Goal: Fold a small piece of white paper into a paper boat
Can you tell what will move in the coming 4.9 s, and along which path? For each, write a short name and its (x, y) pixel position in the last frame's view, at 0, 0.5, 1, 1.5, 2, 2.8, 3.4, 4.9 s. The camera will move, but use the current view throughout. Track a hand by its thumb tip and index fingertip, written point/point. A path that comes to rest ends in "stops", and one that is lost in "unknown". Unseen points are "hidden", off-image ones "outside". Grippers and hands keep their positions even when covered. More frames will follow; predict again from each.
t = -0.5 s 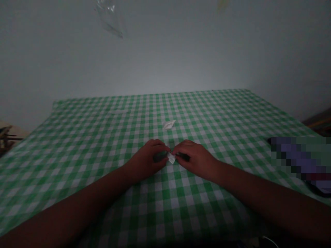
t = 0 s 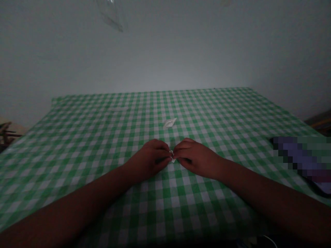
left hand: (171, 160)/(174, 159) (171, 158)/(174, 158) (167, 160)/(170, 158) (165, 171)/(171, 165) (160, 172)/(171, 163) (172, 161)/(173, 155) (173, 156)/(175, 156) (171, 154)/(172, 154)
right hand: (179, 159)/(173, 162) (174, 161)/(173, 159) (177, 163)/(171, 161) (186, 168)/(171, 158) (188, 169)/(171, 160) (177, 157)/(176, 155) (175, 155)/(173, 157) (181, 150)/(172, 150)

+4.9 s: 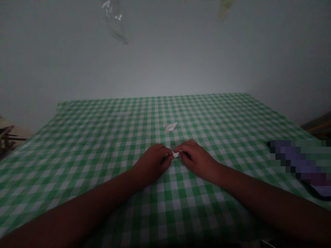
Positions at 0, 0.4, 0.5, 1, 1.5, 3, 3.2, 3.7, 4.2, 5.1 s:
folded white paper piece: (176, 154) (174, 154) (174, 152) (174, 153) (174, 153) (171, 155) (173, 153) (174, 145) (177, 142) (182, 136)
left hand: (172, 157)/(174, 157) (169, 161)/(172, 157) (169, 167)/(173, 160) (167, 170)/(171, 159) (164, 171)/(171, 160) (161, 158)/(167, 159) (161, 150)/(166, 151) (161, 150)/(168, 139) (163, 147)/(168, 136) (172, 128)/(172, 124)
right hand: (182, 153)/(173, 154) (181, 158)/(173, 153) (181, 164)/(172, 154) (183, 163)/(175, 156) (189, 152)/(187, 150) (175, 156)/(175, 154) (176, 156)/(176, 154) (181, 149)/(180, 150) (182, 147)/(180, 146) (184, 140)/(186, 138)

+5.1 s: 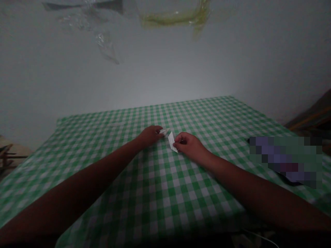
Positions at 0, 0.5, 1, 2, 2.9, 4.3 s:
folded white paper piece: (172, 142) (168, 148) (170, 148) stops
folded white paper piece: (164, 132) (160, 149) (164, 151) (162, 148) (162, 148) (163, 153)
left hand: (164, 135)/(164, 131) (161, 152)/(158, 151) (164, 153)/(161, 152) (164, 153)/(159, 150) (164, 154)/(159, 151) (165, 159)/(165, 149)
right hand: (174, 145)/(176, 143) (169, 151)/(172, 150) (169, 150)/(173, 148) (169, 152)/(173, 150) (169, 152)/(173, 150) (171, 152)/(171, 143)

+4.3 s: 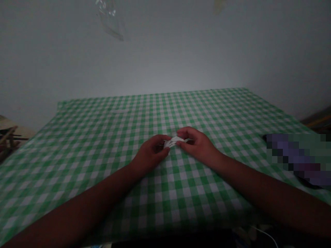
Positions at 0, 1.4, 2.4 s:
right hand: (177, 143)/(178, 133) (180, 146)/(176, 147) (178, 147)/(173, 146)

